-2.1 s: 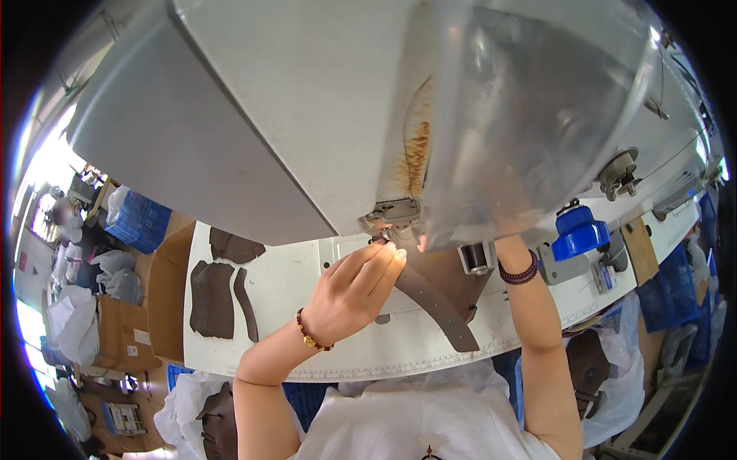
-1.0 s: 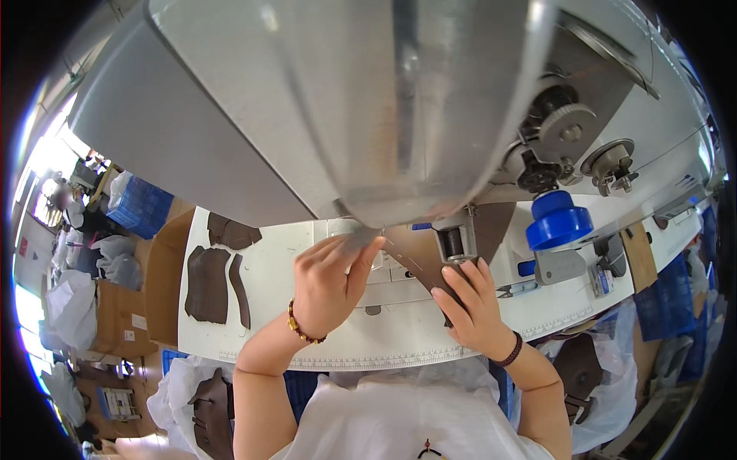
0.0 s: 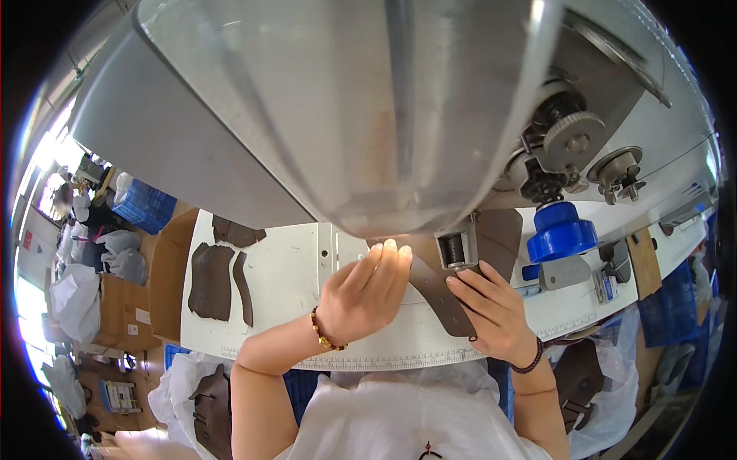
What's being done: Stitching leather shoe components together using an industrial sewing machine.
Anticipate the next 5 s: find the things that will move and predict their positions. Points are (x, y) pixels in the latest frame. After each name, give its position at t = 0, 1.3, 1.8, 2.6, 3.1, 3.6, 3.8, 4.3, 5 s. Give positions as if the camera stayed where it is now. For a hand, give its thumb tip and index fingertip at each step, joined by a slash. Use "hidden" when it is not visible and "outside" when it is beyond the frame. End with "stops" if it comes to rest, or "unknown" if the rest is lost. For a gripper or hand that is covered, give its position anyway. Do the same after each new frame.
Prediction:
brown leather boot upper with zipper: (474, 251) (449, 279) (447, 276) (445, 268) (446, 261) (443, 260) (446, 250) (432, 248) (428, 244)
curved brown leather strip: (433, 287) (387, 298) (383, 300) (381, 282) (387, 279) (384, 262) stops
left hand: (385, 272)/(402, 255) (375, 285)/(389, 272) (379, 280)/(385, 273) (365, 268)/(383, 254) (367, 283)/(381, 275) (370, 283)/(377, 279) (373, 269)/(379, 266) (375, 280)/(364, 261) (423, 292)/(425, 290)
right hand: (466, 318)/(460, 302) (411, 347)/(405, 330) (406, 347)/(401, 332) (409, 321)/(397, 299) (412, 317)/(403, 294) (408, 314)/(402, 295) (414, 301)/(404, 276) (420, 312)/(434, 270) (447, 289)/(454, 285)

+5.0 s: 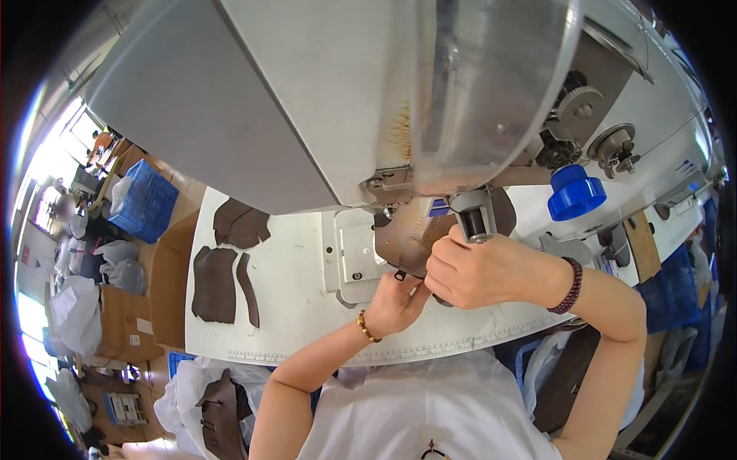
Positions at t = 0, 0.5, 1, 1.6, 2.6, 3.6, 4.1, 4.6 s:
left hand: (428, 282)/(431, 280) (437, 291)/(441, 282) (425, 273)/(433, 289) (427, 277)/(450, 294) (381, 267)/(389, 261) (378, 253)/(388, 250) (373, 243)/(385, 233) (364, 243)/(368, 241)
right hand: (453, 275)/(460, 271) (413, 275)/(433, 274) (436, 222)/(444, 212) (451, 296)/(429, 267) (430, 274)/(430, 264) (445, 273)/(435, 256) (444, 247)/(440, 229) (444, 248)/(439, 219)

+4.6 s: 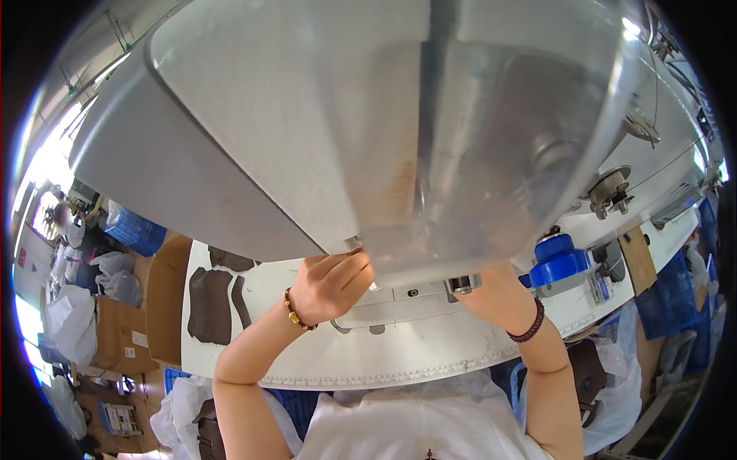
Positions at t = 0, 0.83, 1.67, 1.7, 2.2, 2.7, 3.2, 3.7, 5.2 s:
brown leather boot upper with zipper: hidden hidden (470, 331) (461, 335) (272, 434) (231, 446) hidden hidden (212, 429)
brown leather boot upper with round badge: (586, 374) (586, 374) (586, 374) (586, 374) (578, 382) (574, 386) (572, 388) (561, 390) (425, 317)
left hand: (357, 273)/(361, 272) (364, 263)/(368, 258) (407, 320)/(408, 323) (404, 327)/(413, 326) (231, 399)/(212, 376) (206, 438)/(179, 427) (303, 344)/(308, 321) (360, 360)/(374, 341) (284, 239)/(281, 228)
right hand: (436, 279)/(431, 252) (442, 256)/(426, 244) (458, 350)/(476, 325) (482, 345)/(509, 316) (414, 429)/(408, 364) (445, 363)/(440, 317) (598, 348)/(603, 350) (583, 384)/(588, 389) (441, 246)/(449, 244)

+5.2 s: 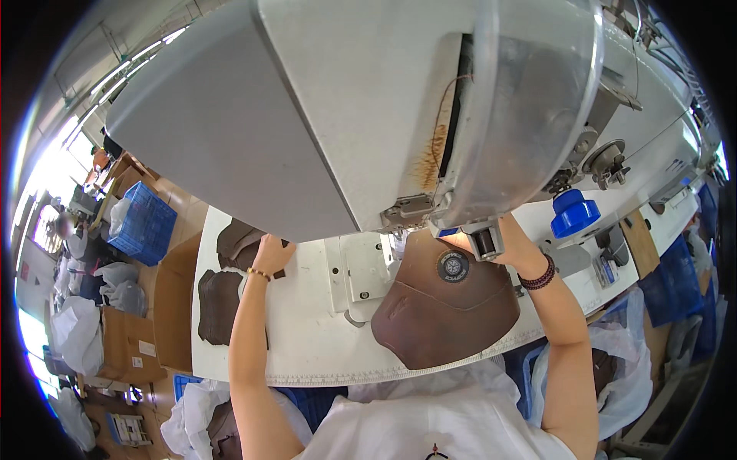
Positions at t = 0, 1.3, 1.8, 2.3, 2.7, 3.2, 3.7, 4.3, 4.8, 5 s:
brown leather boot upper with round badge: (447, 301) (452, 306) (452, 306) (451, 311) (454, 312) (452, 303) (463, 303) (455, 300) stops
curved brown leather strip: (278, 270) (371, 333) (373, 334) (372, 331) (377, 328) (379, 323) (386, 320) (383, 315) (387, 320) (387, 323)
left hand: (295, 239)/(291, 228) (395, 293)/(410, 280) (393, 292)/(409, 276) (392, 284)/(407, 265) (396, 281)/(412, 261) (392, 281)/(408, 259) (397, 270)/(413, 251) (377, 303)/(393, 290) (385, 302)/(402, 293) (385, 299)/(400, 292)
right hand: (454, 235)/(461, 234) (434, 245)/(444, 225) (438, 243)/(441, 226) (470, 228)/(453, 213) (470, 200)/(442, 195) (451, 192)/(426, 187) (468, 225)/(455, 199) (454, 340)/(431, 323) stops

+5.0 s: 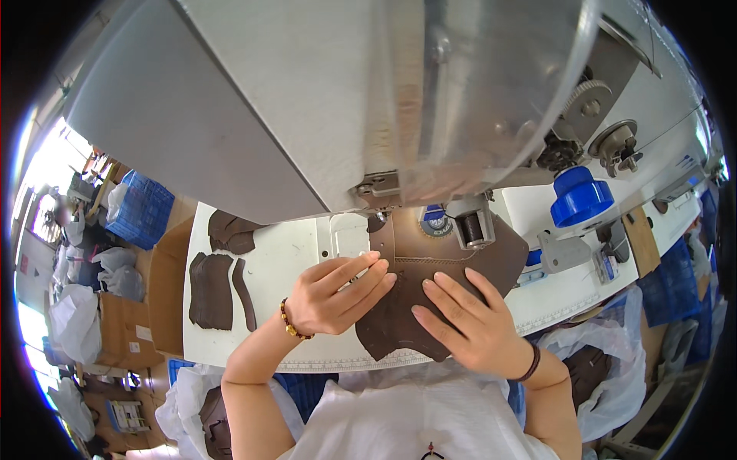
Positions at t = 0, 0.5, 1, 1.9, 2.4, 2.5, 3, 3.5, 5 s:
brown leather boot upper with round badge: (443, 285) (442, 276) (428, 265) (428, 249) (426, 244) (426, 245) (419, 248) (423, 233) hidden
curved brown leather strip: (373, 308) (374, 309) (379, 280) (390, 277) (393, 277) (396, 280) (397, 261) (392, 238) (399, 230)
left hand: (372, 284)/(387, 276) (376, 275)/(389, 268) (372, 251)/(390, 238) (372, 274)/(387, 260) (378, 273)/(389, 265) (379, 272)/(390, 263) (366, 256)/(384, 242) (390, 271)/(408, 261) (378, 252)/(391, 242)
right hand: (442, 330)/(422, 308) (436, 321)/(422, 296) (454, 290)/(420, 261) (438, 284)/(421, 267) (440, 289)/(419, 268) (441, 289)/(419, 267) (449, 259)/(413, 242) (440, 252)/(429, 239) (437, 246)/(421, 239)

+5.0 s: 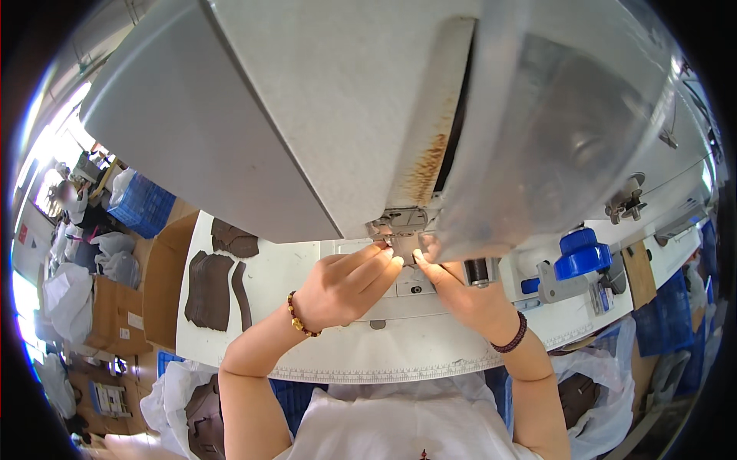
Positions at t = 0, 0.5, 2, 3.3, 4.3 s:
brown leather boot upper with round badge: hidden hidden (462, 302) (443, 280) (442, 281)
curved brown leather strip: (241, 294) (241, 294) (241, 294) (365, 329) (423, 317)
left hand: (380, 271)/(394, 262) (374, 260)/(388, 250) (453, 322)/(449, 285) (326, 296)/(342, 252) (380, 277)/(397, 263)
right hand: (438, 269)/(423, 261) (438, 271)/(418, 251) (497, 344)/(522, 275) (462, 235)/(477, 223) (455, 237)/(459, 218)

